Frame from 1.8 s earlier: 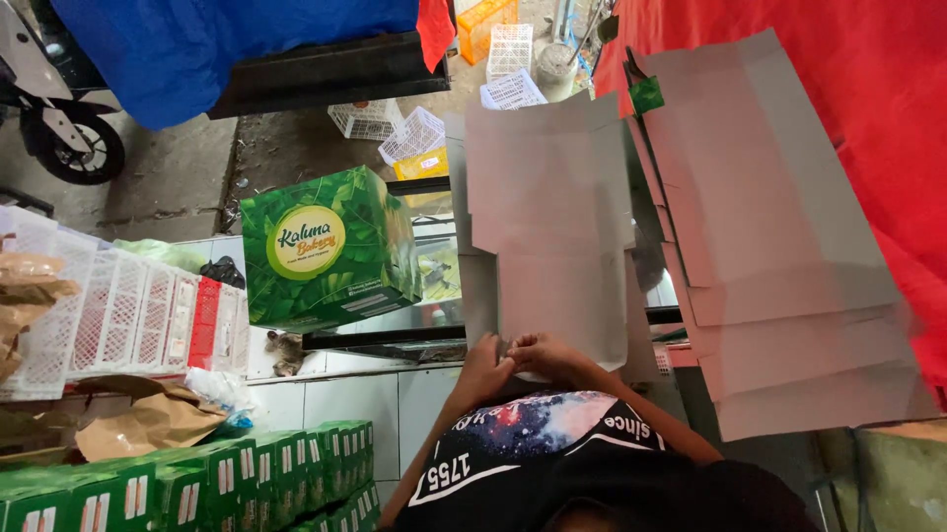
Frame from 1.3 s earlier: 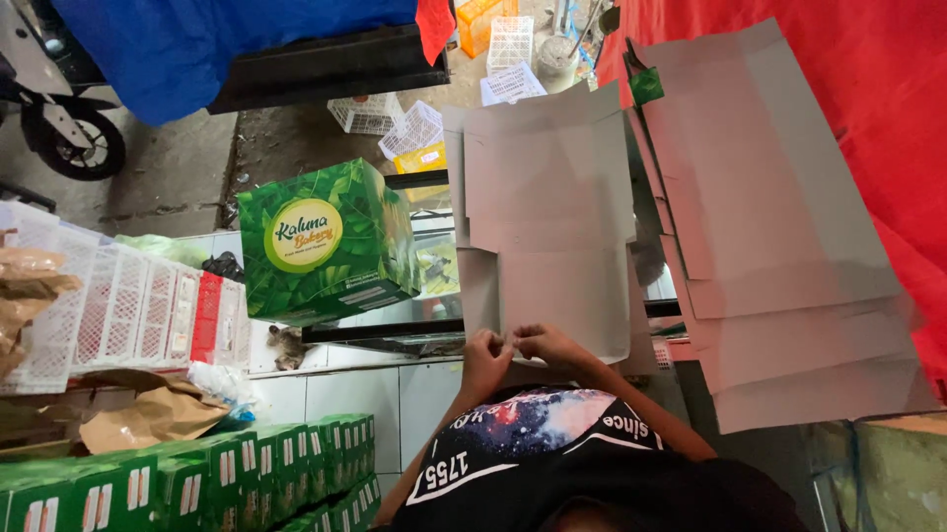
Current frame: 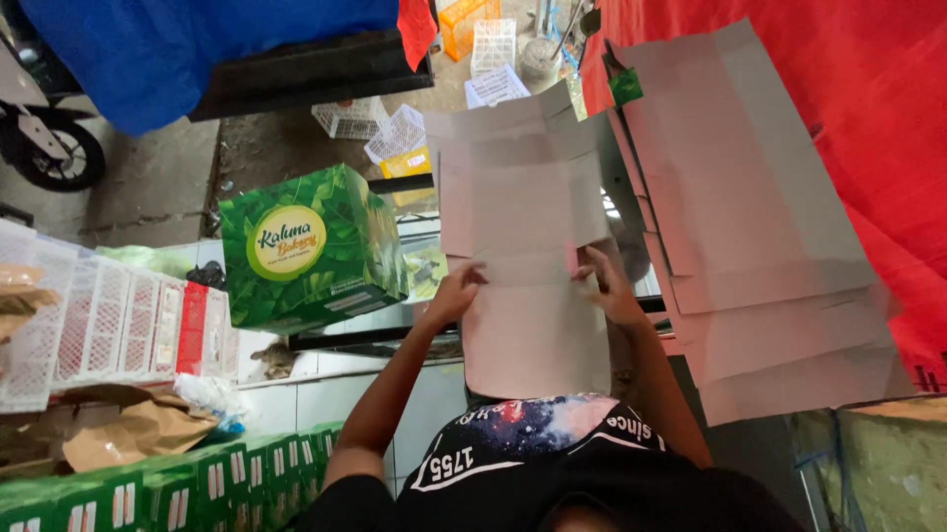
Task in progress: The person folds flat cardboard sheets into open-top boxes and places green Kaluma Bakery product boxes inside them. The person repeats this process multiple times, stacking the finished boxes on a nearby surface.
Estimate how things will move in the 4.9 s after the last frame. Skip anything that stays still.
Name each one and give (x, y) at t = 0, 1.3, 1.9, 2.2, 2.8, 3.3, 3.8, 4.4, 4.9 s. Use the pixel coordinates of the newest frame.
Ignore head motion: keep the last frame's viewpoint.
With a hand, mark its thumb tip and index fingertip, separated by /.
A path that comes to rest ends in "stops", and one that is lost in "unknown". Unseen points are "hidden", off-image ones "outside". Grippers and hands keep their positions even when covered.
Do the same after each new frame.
green Kaluna Bakery cardboard box with grey inside: (525, 254) (528, 269) (528, 266) (529, 269) (530, 261) (528, 279) (521, 267) (510, 273) (528, 261)
left hand: (475, 284)/(484, 264) (525, 298)/(525, 291) (576, 267)/(575, 260) (575, 266)/(575, 264) (575, 264)/(574, 277) (572, 272)/(571, 271) (559, 271)/(560, 263) (437, 289)/(433, 287) (474, 295)/(469, 273)
right hand: (581, 291)/(586, 247) (594, 268)/(587, 259) (594, 276)/(593, 278) (583, 279)/(588, 275) (573, 272)/(582, 248) (579, 271)/(590, 258) (569, 265)/(586, 253) (561, 303)/(584, 300) (524, 299)/(541, 295)

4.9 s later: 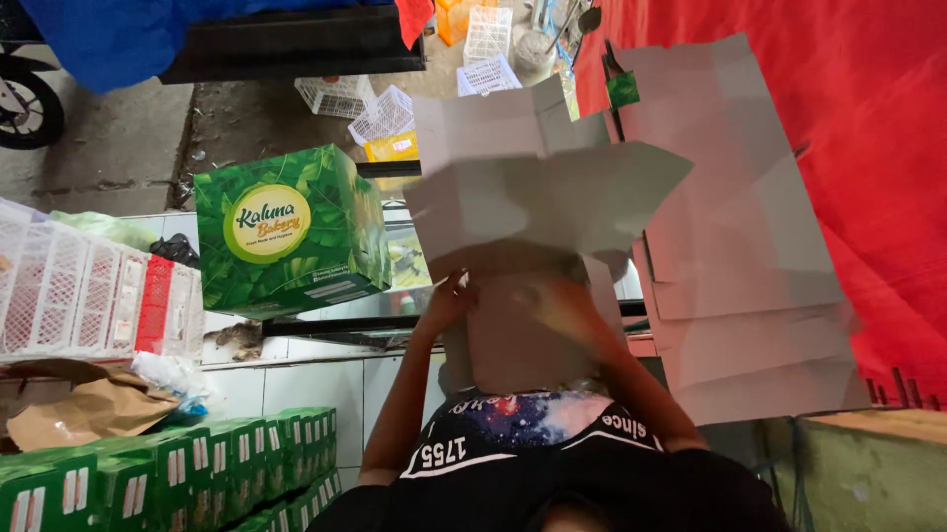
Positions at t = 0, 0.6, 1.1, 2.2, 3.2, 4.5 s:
green Kaluna Bakery cardboard box with grey inside: (525, 259) (531, 270) (538, 269) (540, 269) (517, 295) (512, 312)
left hand: (468, 289)/(464, 266) (461, 281)/(462, 284) (482, 288)/(479, 279) (487, 279)/(482, 281) (475, 304)/(471, 295) (550, 327)/(552, 304)
right hand: (522, 297)/(538, 294) (490, 277)/(493, 278) (478, 281)/(474, 280) (537, 276)/(534, 268) (570, 290)/(565, 280) (594, 381)/(599, 372)

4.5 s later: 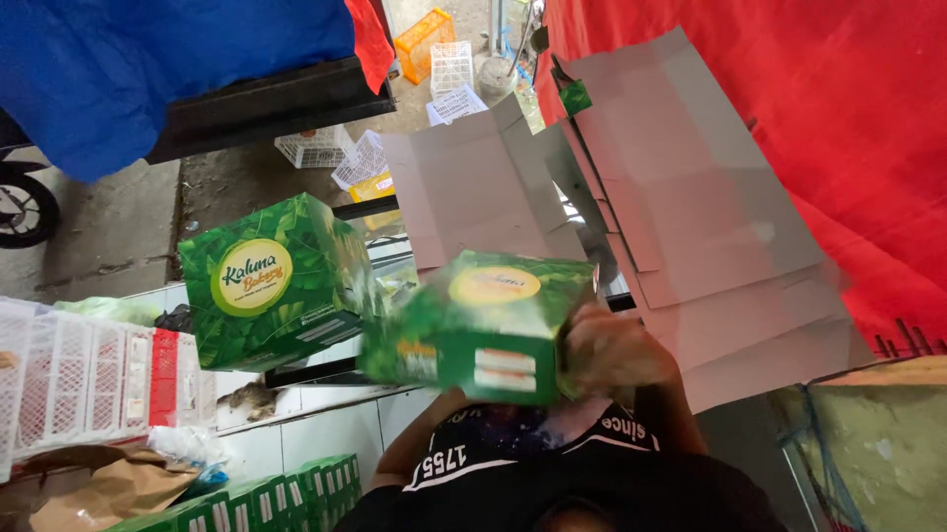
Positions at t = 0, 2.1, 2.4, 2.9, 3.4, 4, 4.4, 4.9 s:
green Kaluna Bakery cardboard box with grey inside: (491, 328) (528, 293) (537, 300) (563, 297) (576, 313) (531, 308) (548, 275) (517, 301)
left hand: (534, 338)/(533, 316) (476, 314)/(471, 284) (474, 336)/(486, 321) (487, 332)/(494, 323) (498, 347)/(490, 341) (449, 277)/(440, 267) (471, 277)/(477, 260) (429, 299)/(433, 274)
right hand: (574, 386)/(579, 376) (577, 337)/(574, 316) (577, 336)/(594, 332) (527, 340)/(541, 312) (548, 342)/(537, 327) (557, 344)/(536, 344) (587, 294)/(597, 288) (594, 253)/(571, 247)

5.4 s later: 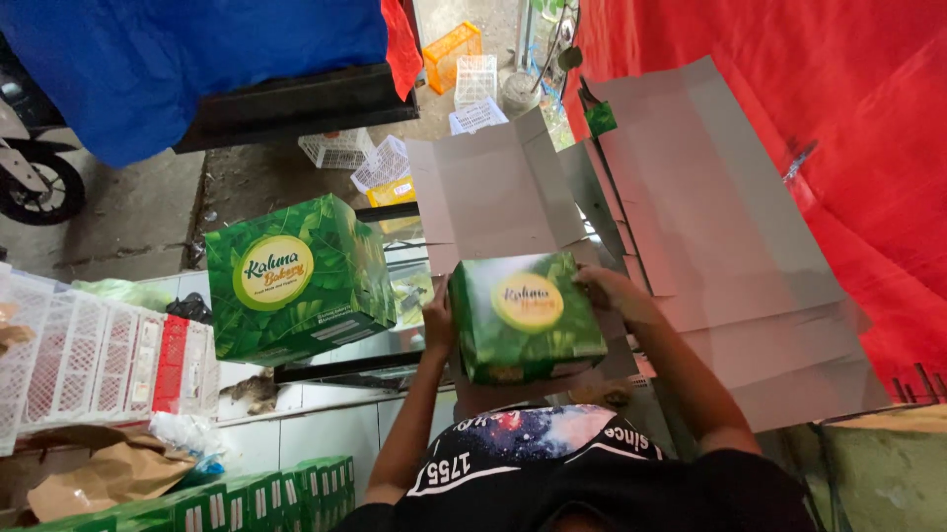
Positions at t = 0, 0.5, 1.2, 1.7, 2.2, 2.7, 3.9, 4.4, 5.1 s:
green Kaluna Bakery cardboard box with grey inside: (525, 318) (527, 303) (517, 289) (512, 283) (516, 281) (518, 287) (527, 285) (430, 247) (259, 258)
grey cardboard box sheet with small hole: (500, 229) (500, 229) (500, 229) (500, 229) (500, 229) (500, 229) (500, 229) (500, 229) (485, 279)
left hand: (448, 293)/(447, 271) (460, 300)/(454, 277) (458, 346)/(450, 330) (477, 335)/(461, 324) (461, 325)/(436, 319) (466, 324)/(464, 324) (481, 306)/(460, 294) (376, 330)/(359, 318) (166, 317)/(180, 319)
right hand: (578, 274)/(573, 273) (572, 275)/(590, 256) (508, 332)/(490, 302) (492, 332)/(478, 289) (496, 347)/(496, 287) (484, 329)/(473, 305) (547, 284)/(545, 283) (566, 312)/(571, 309) (548, 308)/(554, 303)

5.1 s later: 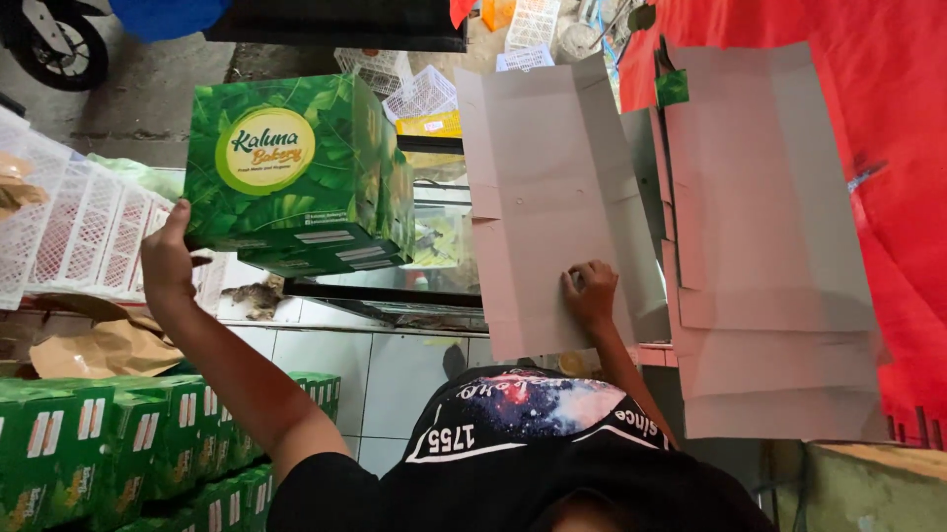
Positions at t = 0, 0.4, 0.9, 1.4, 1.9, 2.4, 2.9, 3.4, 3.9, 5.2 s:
grey cardboard box sheet with small hole: (550, 210) (558, 225) (550, 210) (552, 228) (626, 166) (564, 217) (587, 220) (612, 207) (617, 195) (609, 207)
left hand: (182, 207)/(195, 214) (371, 300)/(355, 291) (478, 313)/(445, 286) (473, 340)/(461, 308) (471, 327)/(470, 316) (499, 327)/(471, 298) (497, 350)/(504, 327) (507, 309)/(497, 307) (503, 297)/(495, 302) (595, 335)/(597, 306)
right hand: (568, 276)/(575, 272) (625, 280)/(657, 265) (580, 297)/(620, 273) (602, 298)/(615, 286) (678, 284)/(676, 287) (630, 319)/(617, 293) (597, 336)/(592, 310) (616, 298)/(628, 297) (634, 294)/(635, 286) (627, 300)/(624, 297)

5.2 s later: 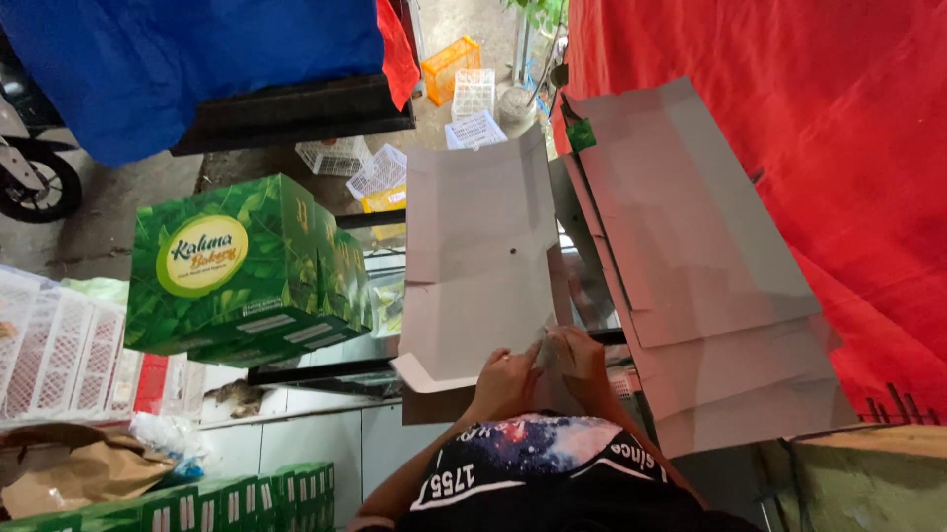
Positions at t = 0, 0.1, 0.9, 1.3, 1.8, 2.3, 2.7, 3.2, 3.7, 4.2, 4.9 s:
grey cardboard box sheet with small hole: (479, 266) (479, 266) (484, 272) (486, 275) (487, 272) (487, 272) (494, 273) (505, 270) (506, 271) (510, 268) (519, 265)
left hand: (539, 374)/(536, 345) (545, 375)/(540, 344) (539, 399)/(538, 345) (542, 405)/(544, 351) (541, 399)/(548, 383) (436, 394)/(434, 341) (467, 382)/(422, 345) (465, 378)/(473, 381) (477, 387)/(481, 387) (483, 383)/(486, 381) (481, 389)/(472, 389)
right hand: (555, 335)/(553, 333) (550, 352)/(547, 346) (554, 358)/(558, 355) (556, 367)/(562, 359) (546, 373)/(547, 360) (544, 371)/(545, 349) (548, 364)/(547, 333) (492, 374)/(487, 357) (489, 384)/(494, 366) (482, 378)/(493, 385) (490, 389)/(490, 390)

